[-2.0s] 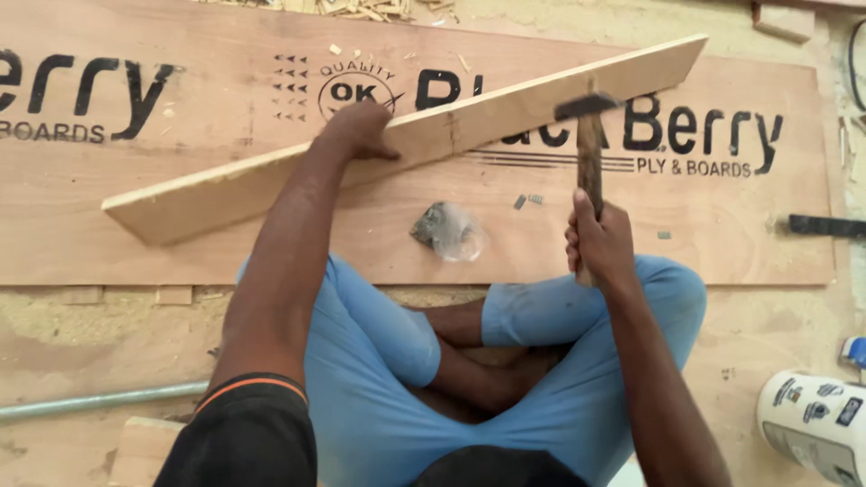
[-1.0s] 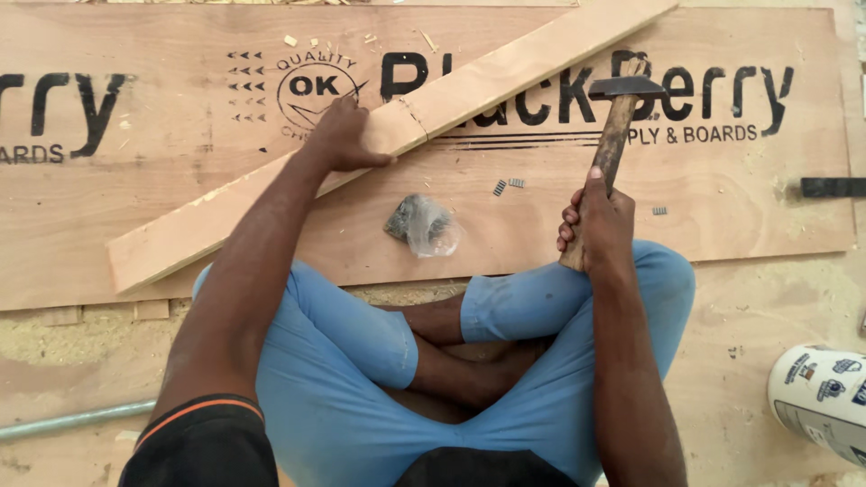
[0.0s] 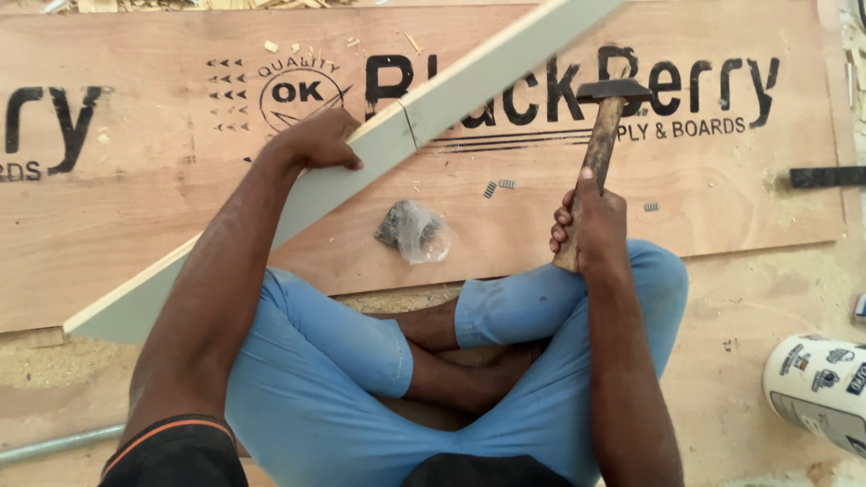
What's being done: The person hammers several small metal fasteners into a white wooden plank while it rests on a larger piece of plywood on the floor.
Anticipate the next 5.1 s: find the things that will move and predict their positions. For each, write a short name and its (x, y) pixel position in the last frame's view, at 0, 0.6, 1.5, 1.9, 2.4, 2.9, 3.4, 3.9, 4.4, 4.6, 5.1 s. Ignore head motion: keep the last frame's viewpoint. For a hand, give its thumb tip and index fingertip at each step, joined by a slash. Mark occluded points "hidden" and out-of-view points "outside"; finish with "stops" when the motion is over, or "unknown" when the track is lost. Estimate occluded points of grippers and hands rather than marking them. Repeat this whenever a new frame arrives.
white wooden plank: (399, 131) (416, 105) (421, 117) stops
wooden-handled hammer: (598, 153) (617, 150) (639, 154) (620, 151) (553, 151) (561, 138) (542, 141) (515, 145) (503, 115) (473, 134) (468, 146)
small corrugated metal fastener: (506, 184) (506, 184) (518, 186) (443, 112) (436, 112) (434, 92) (435, 119) stops
left hand: (353, 167)/(359, 147) (374, 94)/(375, 77) (499, 183)/(503, 181) (431, 114)/(432, 109) (432, 120)/(428, 113) (435, 101)/(436, 94) (434, 119)/(432, 116) (434, 126)/(431, 122) (435, 127)/(432, 118) (434, 129)/(430, 114) (434, 129)/(428, 108)
right hand: (589, 167)/(571, 202) (605, 167)/(584, 201) (625, 169)/(600, 203) (606, 169)/(586, 202) (538, 192)/(536, 192) (534, 185)/(533, 183) (539, 185)/(528, 180) (506, 196)/(507, 186) (491, 174)/(499, 172) (473, 170)/(486, 175) (469, 181)/(481, 183)

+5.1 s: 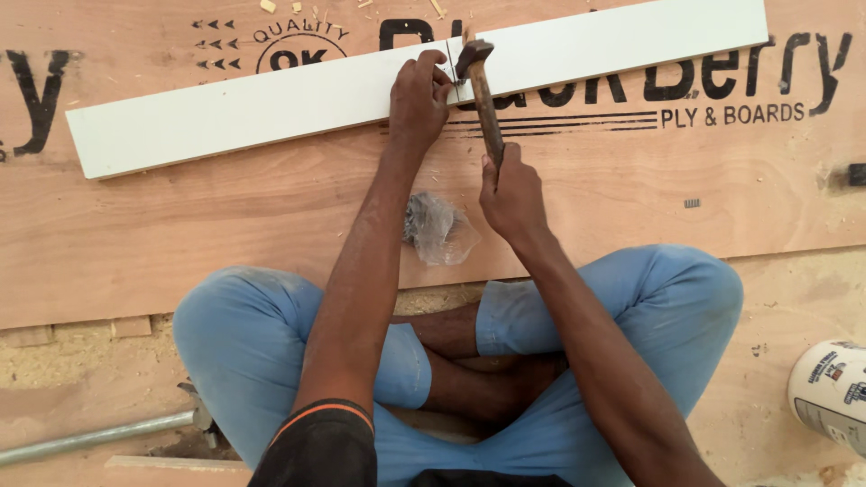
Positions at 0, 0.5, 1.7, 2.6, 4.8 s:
wooden-handled hammer: (489, 115) (493, 118) (520, 94) (521, 109) (512, 108)
small corrugated metal fastener: (457, 82) (457, 84) (452, 88) hidden (428, 105)
left hand: (446, 87)/(443, 61) (448, 90)/(445, 63) (446, 92)/(443, 60) (441, 84)/(432, 70) (393, 96)/(395, 63)
right hand: (486, 157)/(500, 160) (491, 159)/(506, 161) (507, 150)/(522, 155) (506, 146)/(519, 149) (502, 159)/(518, 181)

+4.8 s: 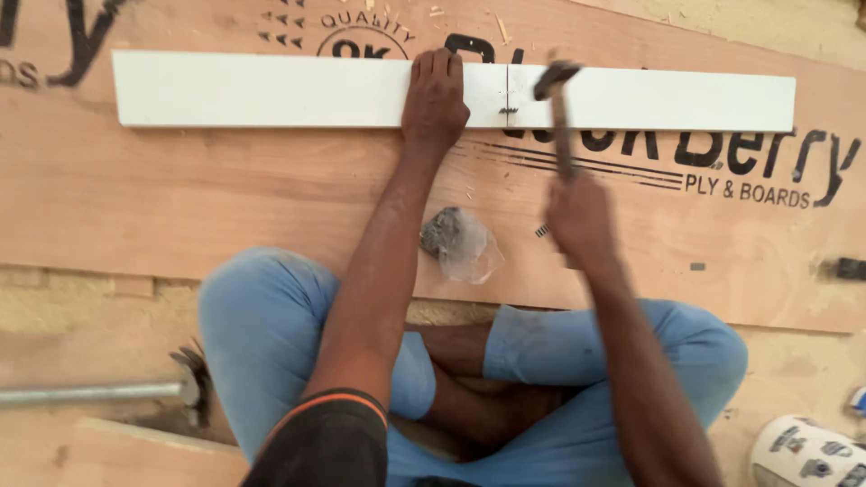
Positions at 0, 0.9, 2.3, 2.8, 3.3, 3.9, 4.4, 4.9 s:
white wooden plank: (467, 95) (460, 111) (471, 126) (470, 122) (465, 116) (455, 103) (455, 96) (459, 84)
wooden-handled hammer: (563, 146) (781, 133) hidden hidden hidden hidden hidden hidden
left hand: (438, 106)/(446, 75) (441, 109)/(447, 78) (447, 117)/(452, 86) (447, 113)/(452, 81) (445, 112)/(450, 85) (418, 84)/(436, 43) (419, 80)/(439, 31) (421, 72)/(445, 18)
right hand: (544, 191)/(552, 215) (636, 163)/(644, 146) (703, 160)/(687, 174) (714, 146)/(699, 159) (714, 128)/(692, 157) (750, 139)/(708, 147) (641, 143)/(625, 172) (644, 148)/(628, 173)

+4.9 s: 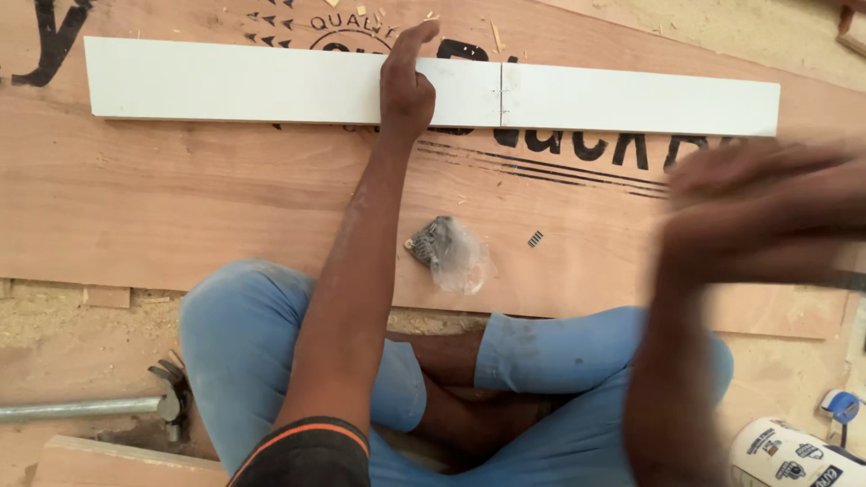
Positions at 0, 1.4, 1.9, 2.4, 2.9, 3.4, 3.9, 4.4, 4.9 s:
white wooden plank: (449, 92) (458, 101) (449, 117) (439, 113) (463, 138) (453, 130) stops
wooden-handled hammer: hidden (713, 241) (749, 258) (735, 247) (743, 254) (734, 248) (743, 246) (770, 256) (775, 270)
left hand: (412, 81)/(435, 29) (427, 135)/(428, 65) (426, 106)/(408, 116) (435, 113)/(376, 96) (420, 154)/(394, 122) (444, 170)/(466, 122) (439, 165)/(462, 127) (444, 171)/(474, 137) (428, 167)/(430, 98)
right hand: (624, 150)/(611, 175) (618, 232)/(595, 258) (642, 231)/(615, 254) (633, 225)/(609, 248) (638, 224)/(614, 249) (634, 219)/(611, 244) (636, 217)/(614, 241) (649, 220)/(625, 244) (649, 225)/(626, 247)

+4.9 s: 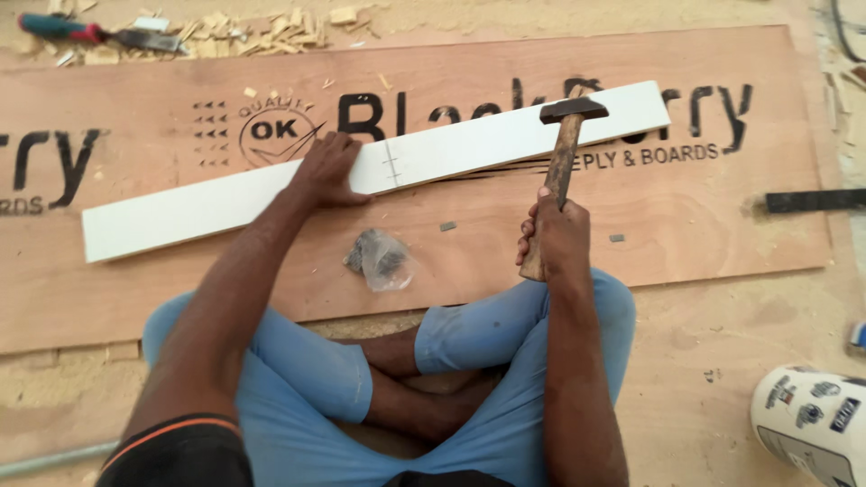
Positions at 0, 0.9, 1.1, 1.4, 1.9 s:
white wooden plank: (383, 164) (356, 269) (357, 278) (347, 292) (398, 274)
wooden-handled hammer: (559, 170) (657, 435) (637, 436) (616, 432) (554, 420)
left hand: (368, 202)/(355, 148) (328, 280)/(310, 279) (325, 266)/(303, 286) (322, 271)/(307, 293) (320, 278)/(312, 294)
right hand: (543, 186)/(533, 212) (640, 415)/(628, 439) (635, 408)/(637, 432) (621, 237)/(623, 242) (580, 118)/(561, 119)

